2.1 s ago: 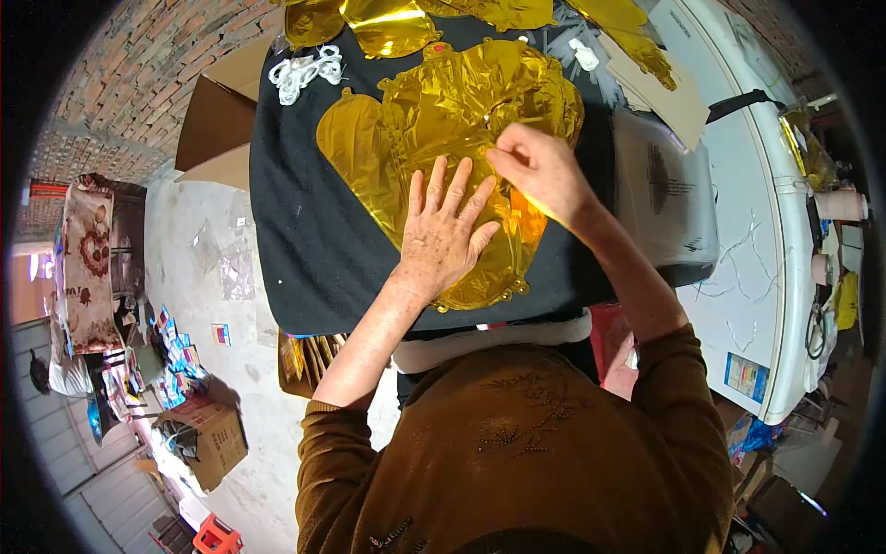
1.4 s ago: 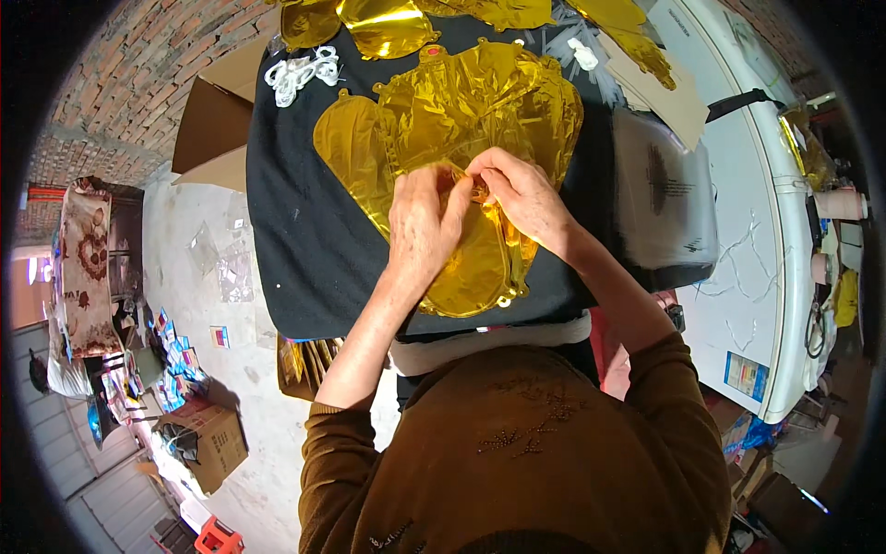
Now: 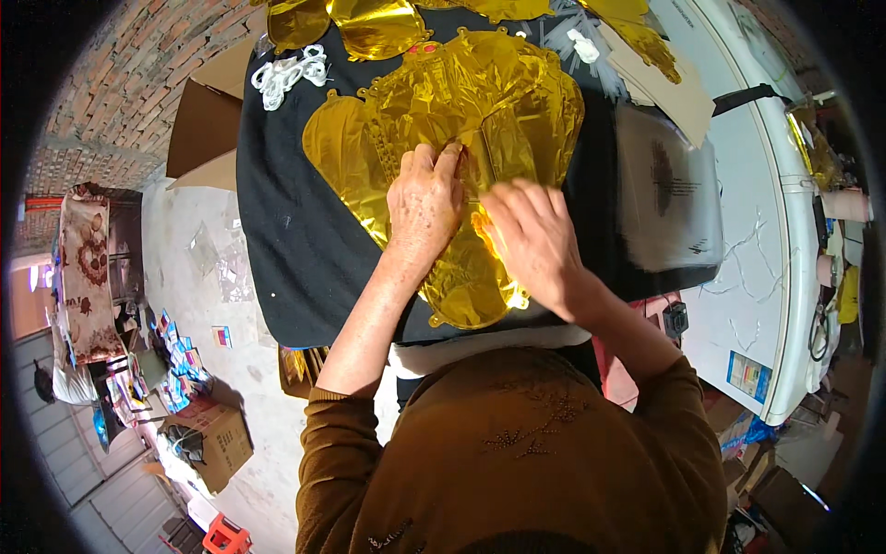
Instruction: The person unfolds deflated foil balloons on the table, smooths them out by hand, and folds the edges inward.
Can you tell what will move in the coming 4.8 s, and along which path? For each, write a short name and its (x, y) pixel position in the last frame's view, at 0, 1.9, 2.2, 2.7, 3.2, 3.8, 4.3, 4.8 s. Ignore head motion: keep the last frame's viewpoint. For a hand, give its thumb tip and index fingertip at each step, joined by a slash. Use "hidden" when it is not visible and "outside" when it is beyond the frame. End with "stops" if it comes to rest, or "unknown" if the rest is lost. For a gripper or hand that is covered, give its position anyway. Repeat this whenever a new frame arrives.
gold foil balloon: (457, 150) (428, 198) (435, 192) (428, 194) (431, 184) (446, 166) (440, 160) (445, 157)
left hand: (451, 179)/(454, 147) (472, 217)/(477, 171) (479, 215)/(481, 169) (472, 214)/(473, 171) (474, 202)/(474, 153) (480, 195)/(473, 141) (472, 203)/(474, 150) (475, 196)/(485, 146)

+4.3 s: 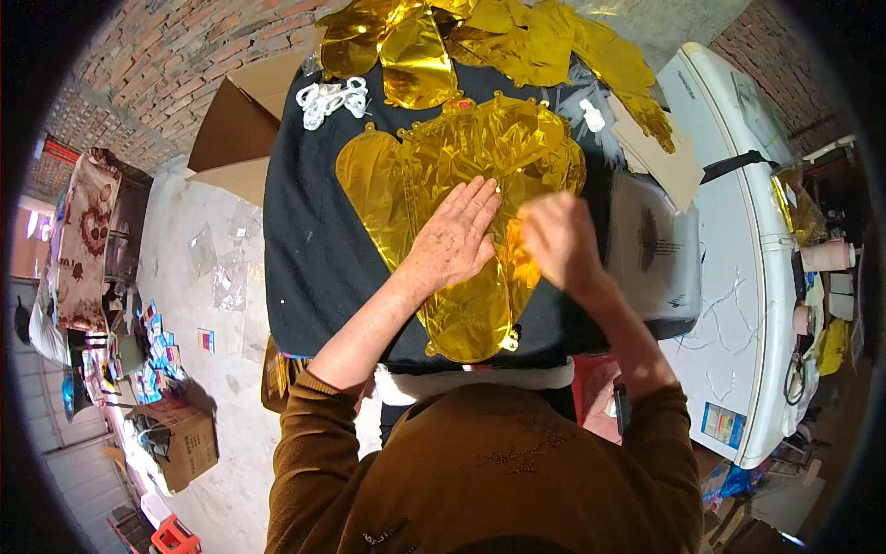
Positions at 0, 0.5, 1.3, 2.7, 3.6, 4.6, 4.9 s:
gold foil balloon: (467, 201) (468, 199) (454, 196) (442, 173) (458, 196) (447, 193) (448, 195)
gold foil balloon: (410, 53) (410, 53) (410, 53) (413, 30) stops
left hand: (488, 240)/(495, 196) (491, 234)/(505, 194) (488, 230)/(501, 190) (490, 221)/(502, 181) (490, 229)/(506, 186) (480, 226)/(494, 187) (481, 229)/(493, 189)
right hand: (530, 224)/(529, 213) (539, 114)/(547, 93) (447, 78)/(462, 57) (461, 8)/(463, 5) (465, 114)/(458, 92) (458, 95)/(455, 89) (453, 92)/(446, 88)

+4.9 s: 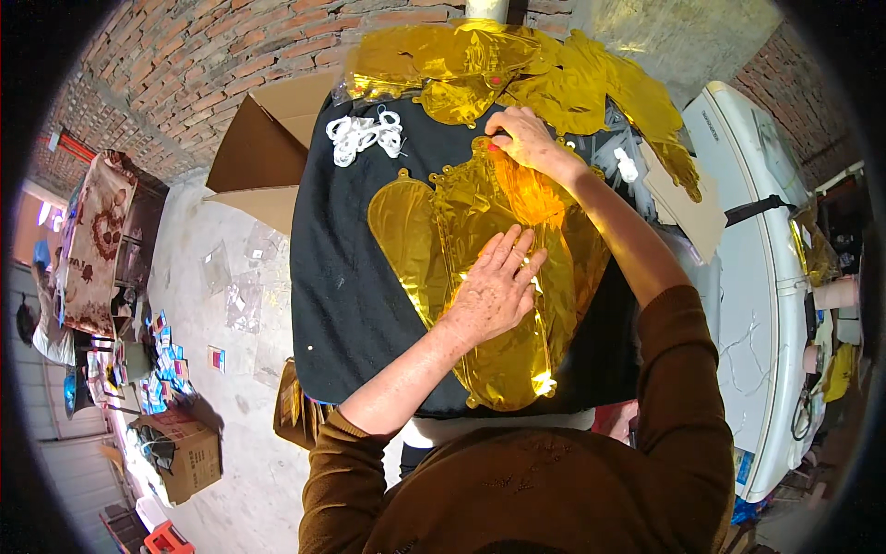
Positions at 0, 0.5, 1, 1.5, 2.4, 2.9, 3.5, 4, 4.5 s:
gold foil balloon: (493, 249) (488, 247) (487, 248) (489, 248) (512, 244) (505, 242) stops
left hand: (528, 288)/(543, 249) (525, 281)/(538, 241) (525, 279)/(535, 242) (526, 279)/(539, 243) (538, 276)/(547, 234) (533, 274)/(538, 230) (533, 271)/(540, 226) stops
right hand: (498, 139)/(491, 134) (487, 150)/(474, 145) (473, 161)/(468, 155) (472, 170)/(468, 164) (586, 160)/(596, 160) (558, 151)/(573, 143) (549, 146)/(552, 146) (548, 149)/(552, 146) (553, 147)/(559, 155)

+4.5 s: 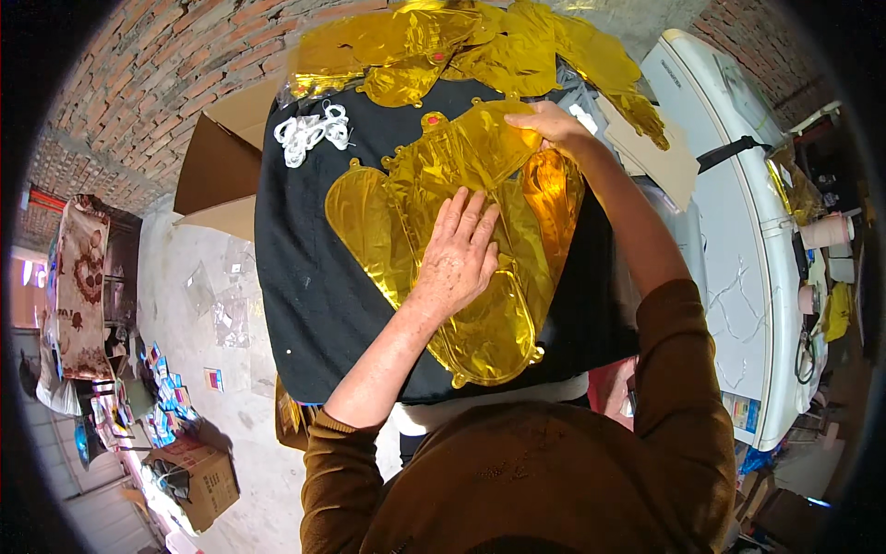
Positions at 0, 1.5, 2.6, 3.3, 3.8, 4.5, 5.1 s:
gold foil balloon: (460, 224) (478, 228) (465, 249) (475, 235) (480, 233) (471, 247) (467, 245)
left hand: (489, 247)/(493, 205) (490, 242)/(496, 203) (424, 299)/(406, 247) (429, 276)/(423, 225) (510, 250)/(510, 208) (501, 252)/(498, 211) (498, 252)/(495, 211)
right hand: (501, 117)/(510, 124) (514, 122)/(519, 121) (511, 131)/(532, 114) (518, 124)/(523, 118) (526, 116)/(530, 115) (490, 120)/(489, 125) (486, 173)/(476, 165)

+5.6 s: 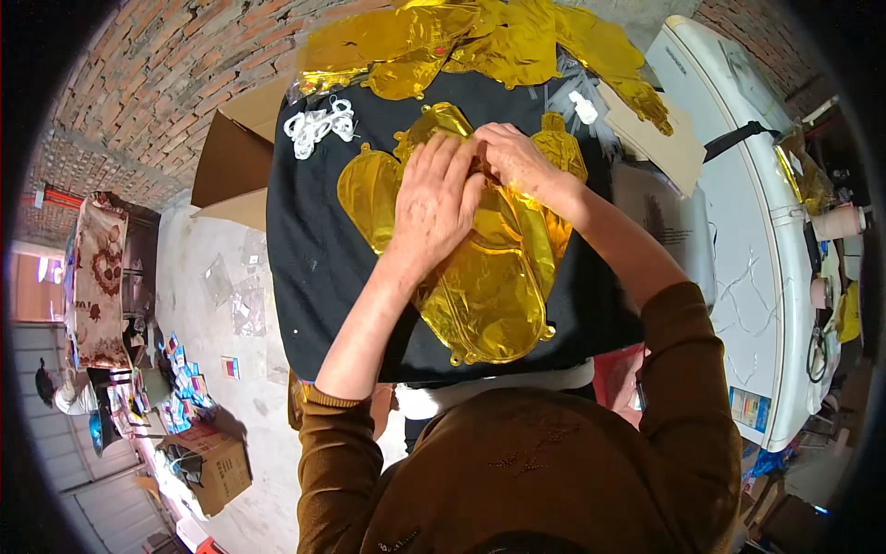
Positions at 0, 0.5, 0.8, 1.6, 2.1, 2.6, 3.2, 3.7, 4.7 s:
gold foil balloon: (471, 230) (473, 230) (471, 227) (473, 242) (474, 238) (469, 237) (473, 248) (484, 252) (452, 277)
left hand: (482, 181)/(472, 142) (475, 149)/(474, 123) (472, 149)/(474, 122) (483, 158)/(474, 120) (496, 155)/(490, 118) (495, 141)/(484, 102) (367, 234)/(335, 222) (425, 258)/(415, 265) (444, 279)/(443, 241)
right hand: (481, 163)/(472, 154) (492, 167)/(484, 157) (494, 165)/(485, 158) (519, 254)/(506, 230) (526, 252)/(515, 226) (524, 248)/(511, 221) (530, 262)/(516, 235) (535, 262)/(523, 235) (500, 290)/(484, 263)

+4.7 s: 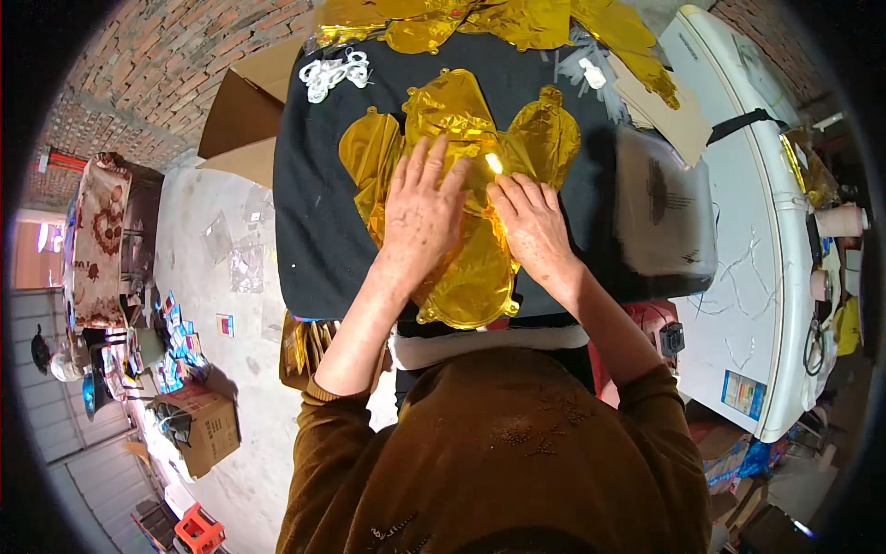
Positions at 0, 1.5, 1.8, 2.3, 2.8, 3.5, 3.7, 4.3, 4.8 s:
left hand: (454, 192)/(457, 153) (407, 194)/(410, 178) (415, 225)/(420, 207) (418, 211)/(419, 186) (494, 183)/(499, 150) (488, 178)/(498, 148) stops
right hand: (508, 217)/(494, 187) (517, 217)/(498, 187) (512, 215)/(498, 188) (506, 211)/(496, 185) (506, 215)/(497, 189) (514, 210)/(506, 191) (504, 246)/(505, 238) (493, 132)/(485, 115) (490, 125)/(487, 117)

